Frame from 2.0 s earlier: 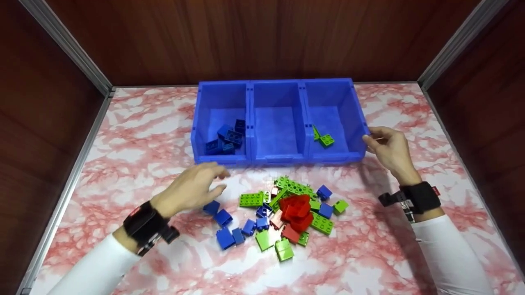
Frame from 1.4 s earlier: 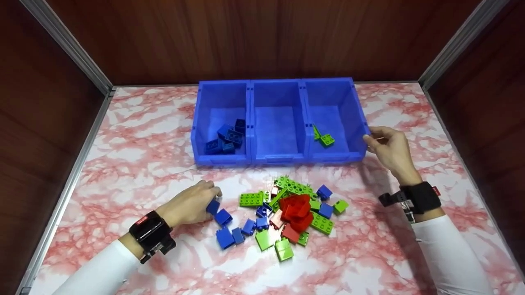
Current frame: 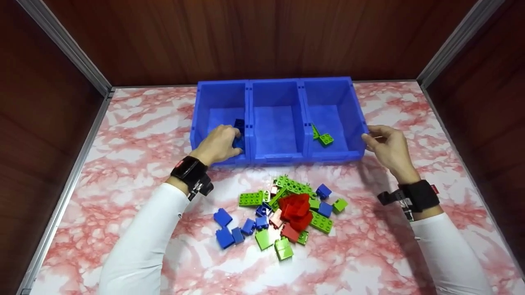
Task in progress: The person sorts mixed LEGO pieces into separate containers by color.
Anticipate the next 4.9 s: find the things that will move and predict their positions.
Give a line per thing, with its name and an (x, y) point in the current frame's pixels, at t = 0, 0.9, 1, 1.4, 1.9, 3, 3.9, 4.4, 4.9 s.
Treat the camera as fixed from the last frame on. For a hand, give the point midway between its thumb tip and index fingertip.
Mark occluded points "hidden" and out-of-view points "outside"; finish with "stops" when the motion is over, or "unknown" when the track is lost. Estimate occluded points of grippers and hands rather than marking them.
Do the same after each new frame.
left hand: (245, 142) (238, 192) (232, 202) (228, 219) (228, 213) (242, 136) (240, 185) (237, 234) (229, 234)

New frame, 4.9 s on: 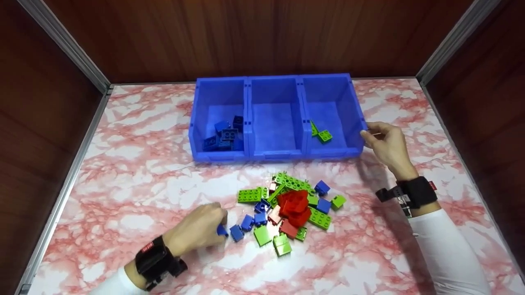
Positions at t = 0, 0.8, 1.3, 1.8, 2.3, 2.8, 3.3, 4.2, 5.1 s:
blue LEGO brick: (222, 230) (224, 140) (223, 146) stops
left hand: (228, 230) (233, 139) (224, 121) (198, 122) stops
right hand: (366, 127) (367, 126) (366, 126) (347, 132) (295, 207) (296, 207) (297, 203) (282, 128) (274, 135)

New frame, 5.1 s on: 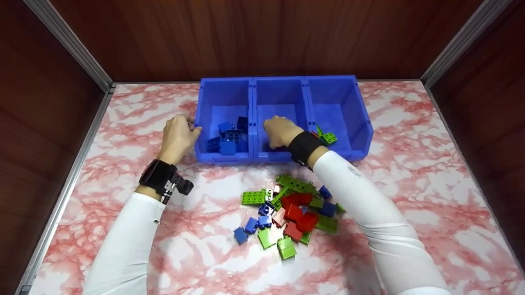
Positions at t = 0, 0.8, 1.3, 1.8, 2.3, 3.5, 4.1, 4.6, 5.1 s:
red LEGO brick: (307, 222) (307, 222) (306, 224) (307, 222) (306, 191) hidden (279, 135) stops
right hand: (279, 137) (284, 185) (306, 228) (308, 225) (304, 191) (280, 128) (279, 130) (281, 161) (293, 194)

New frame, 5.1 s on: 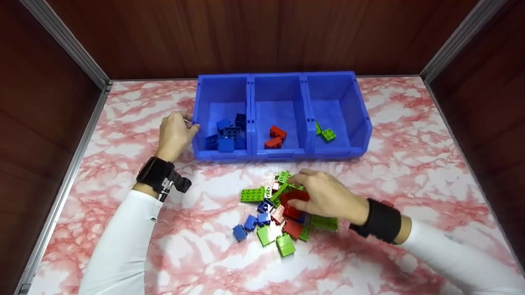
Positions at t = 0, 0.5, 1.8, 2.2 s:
red LEGO brick: (292, 211) (292, 210) (280, 136) hidden
right hand: (292, 191) (292, 207) (279, 137) unknown

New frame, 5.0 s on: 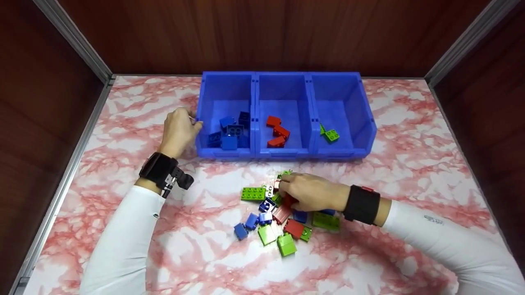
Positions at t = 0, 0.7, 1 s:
red LEGO brick: (288, 199) (283, 152) (279, 125)
right hand: (291, 199) (284, 156) (279, 130)

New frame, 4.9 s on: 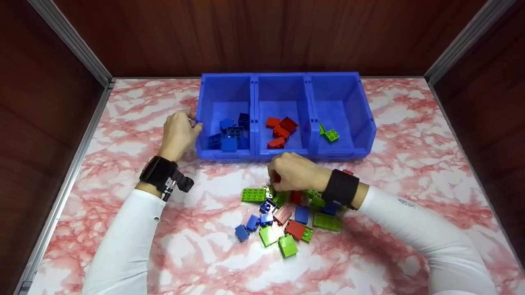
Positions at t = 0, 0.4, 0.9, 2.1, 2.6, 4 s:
small red LEGO brick: (276, 176) (281, 156) (278, 116) hidden hidden hidden
blue LEGO brick: (328, 189) (328, 189) (328, 189) (328, 189) (328, 189) (321, 174)
right hand: (278, 183) (278, 163) (278, 122) (286, 112) (296, 146) (321, 174)

